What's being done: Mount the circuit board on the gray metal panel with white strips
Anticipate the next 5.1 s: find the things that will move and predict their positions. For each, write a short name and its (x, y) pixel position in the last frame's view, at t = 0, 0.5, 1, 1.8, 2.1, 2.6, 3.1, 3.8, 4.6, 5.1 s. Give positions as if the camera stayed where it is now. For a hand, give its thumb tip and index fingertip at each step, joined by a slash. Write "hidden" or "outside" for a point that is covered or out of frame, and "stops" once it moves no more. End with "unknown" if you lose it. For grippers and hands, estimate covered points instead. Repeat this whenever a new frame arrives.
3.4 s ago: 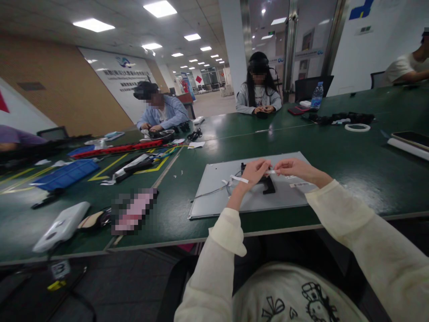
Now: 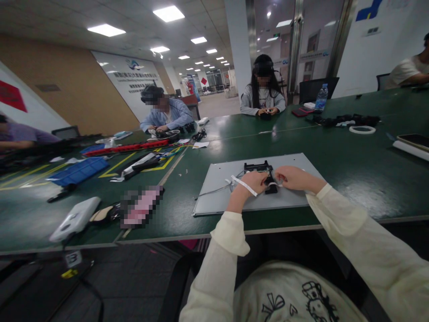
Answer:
long white strip: (244, 185) (242, 184) (243, 185) (243, 185) (245, 185) (248, 184) (249, 184) (266, 158) (264, 161) (267, 165)
left hand: (263, 184)/(264, 183) (262, 175)/(263, 173) (266, 178)/(263, 171) (269, 178)/(264, 172) (269, 177)/(264, 174) (270, 177)/(264, 177) (269, 175)/(263, 175) (268, 172)/(264, 173) (254, 165)/(256, 159) (260, 167)/(263, 164)
right hand: (285, 182)/(280, 182) (283, 177)/(275, 168) (280, 181)/(275, 169) (277, 174)/(272, 169) (269, 175)/(269, 177) (266, 194)/(257, 186) (267, 194)/(261, 192) (274, 167)/(272, 165) (273, 168)/(272, 168) (275, 170)/(273, 171)

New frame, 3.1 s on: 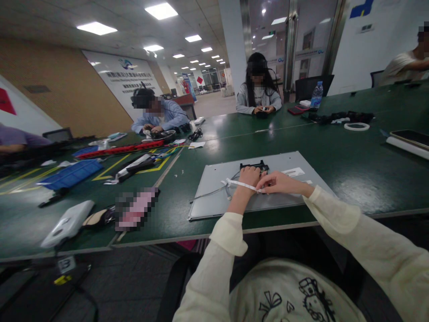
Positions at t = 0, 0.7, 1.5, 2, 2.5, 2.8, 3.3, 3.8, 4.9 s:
long white strip: (244, 184) (262, 157) (259, 160) (263, 164) stops
left hand: (265, 174)/(259, 174) (263, 171)/(260, 172) (250, 165)/(252, 158) (256, 166)/(259, 163) (255, 168)/(257, 165) (255, 168)/(258, 165) (256, 168)/(257, 166) (256, 168)/(257, 167) (242, 163)/(240, 154)
right hand: (262, 193)/(256, 192) (269, 166)/(267, 164) (268, 167)/(267, 167) (270, 169)/(269, 170) (271, 171)/(270, 169) (269, 172)/(269, 171) (269, 171)/(269, 171) (270, 171)/(268, 171) (276, 171)/(274, 168)

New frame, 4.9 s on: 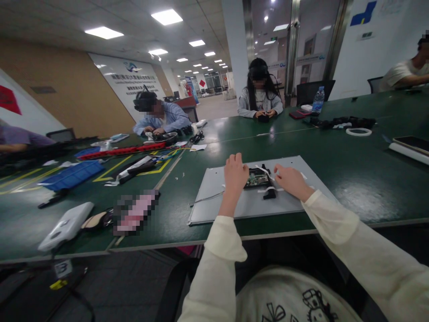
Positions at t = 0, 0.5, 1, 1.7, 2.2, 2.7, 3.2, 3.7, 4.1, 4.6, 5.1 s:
white strip: hidden (226, 183) (225, 184) (235, 193) (243, 200) (247, 190) (251, 184) (250, 176) (251, 165) (227, 177) (231, 184)
left hand: (244, 166)/(242, 158) (230, 183)/(230, 186) (229, 184)/(231, 185) (234, 191)/(238, 192) (245, 199)/(250, 200) (244, 189)/(246, 189) (249, 183)/(248, 182) (240, 187)/(232, 175) (224, 195)/(224, 184) (220, 184)/(221, 177) (228, 173)/(227, 169)
right hand: (278, 175)/(276, 172) (276, 177)/(274, 175) (276, 176)/(273, 175) (255, 199)/(245, 186) (255, 200)/(244, 185) (260, 191)/(246, 180) (255, 191)/(254, 197) (257, 182)/(255, 189) (255, 175)/(249, 174) (229, 181)/(224, 183) (231, 183)/(226, 188)

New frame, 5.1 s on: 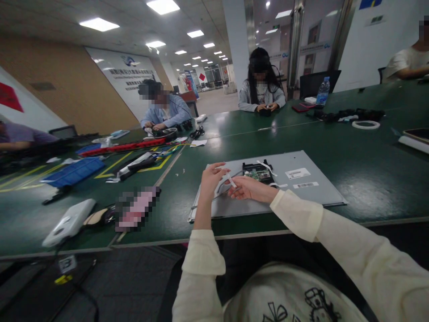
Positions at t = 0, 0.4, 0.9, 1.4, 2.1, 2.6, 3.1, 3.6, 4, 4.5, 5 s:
left hand: (228, 170)/(227, 165) (229, 169)/(225, 163) (228, 168)/(228, 170) (230, 172)/(228, 175) (229, 171)/(227, 174) (232, 173)/(230, 174) (233, 177)/(231, 175) (231, 179)/(230, 176) (229, 179)/(229, 176) (228, 180)/(229, 177) (229, 189)/(232, 176)
right hand: (231, 180)/(225, 185) (233, 177)/(228, 186) (233, 177)/(227, 185) (232, 186)/(226, 188) (236, 189)/(232, 193) (233, 188)/(229, 193) (231, 198)/(231, 205) (232, 200)/(232, 207) (238, 190)/(234, 192) stops

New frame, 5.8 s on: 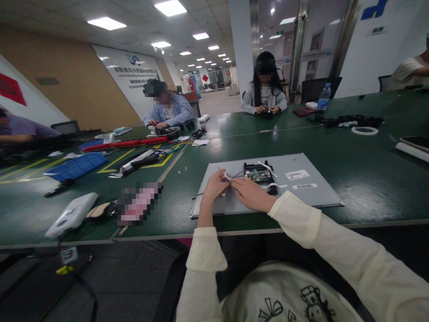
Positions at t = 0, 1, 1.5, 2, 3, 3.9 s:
gray metal panel: (264, 185) (264, 185) (264, 185) (266, 183) (317, 169) (345, 166)
circuit board in black bracket with cables: (258, 174) (258, 174) (258, 174) (259, 172) (305, 157) (333, 155)
long white strip: (265, 165) (265, 165) (265, 165) (267, 165) (319, 156) hidden
short white strip: (273, 184) (273, 184) (273, 184) (272, 183) (306, 167) hidden
white strip: (228, 177) (228, 179) (230, 181) (230, 177) (282, 148) (310, 144)
left hand: (229, 184)/(229, 171) (227, 175)/(222, 172) (225, 173)/(221, 171) (216, 167)/(217, 166) (220, 171)/(221, 170) (222, 173)/(224, 171)
right hand: (237, 192)/(230, 187) (236, 194)/(230, 192) (230, 219)/(222, 208) (230, 210)/(222, 201) (265, 160)/(265, 156) (299, 161)/(293, 157)

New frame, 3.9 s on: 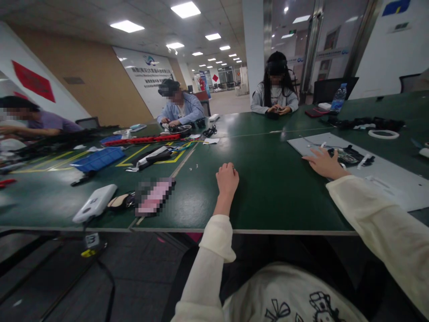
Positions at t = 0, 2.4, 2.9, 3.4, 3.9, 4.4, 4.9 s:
gray metal panel: (362, 168) (384, 168) stops
circuit board in black bracket with cables: (347, 157) hidden hidden hidden (339, 133) (279, 170) (275, 168)
white strip: (323, 145) hidden hidden hidden (310, 118) (254, 177) (254, 177)
left hand: (233, 170)/(235, 168) (234, 171)/(236, 171) (235, 171)/(236, 172) (235, 172)/(238, 173) (235, 171)/(238, 172) (236, 167)/(236, 164) (252, 172)/(249, 169)

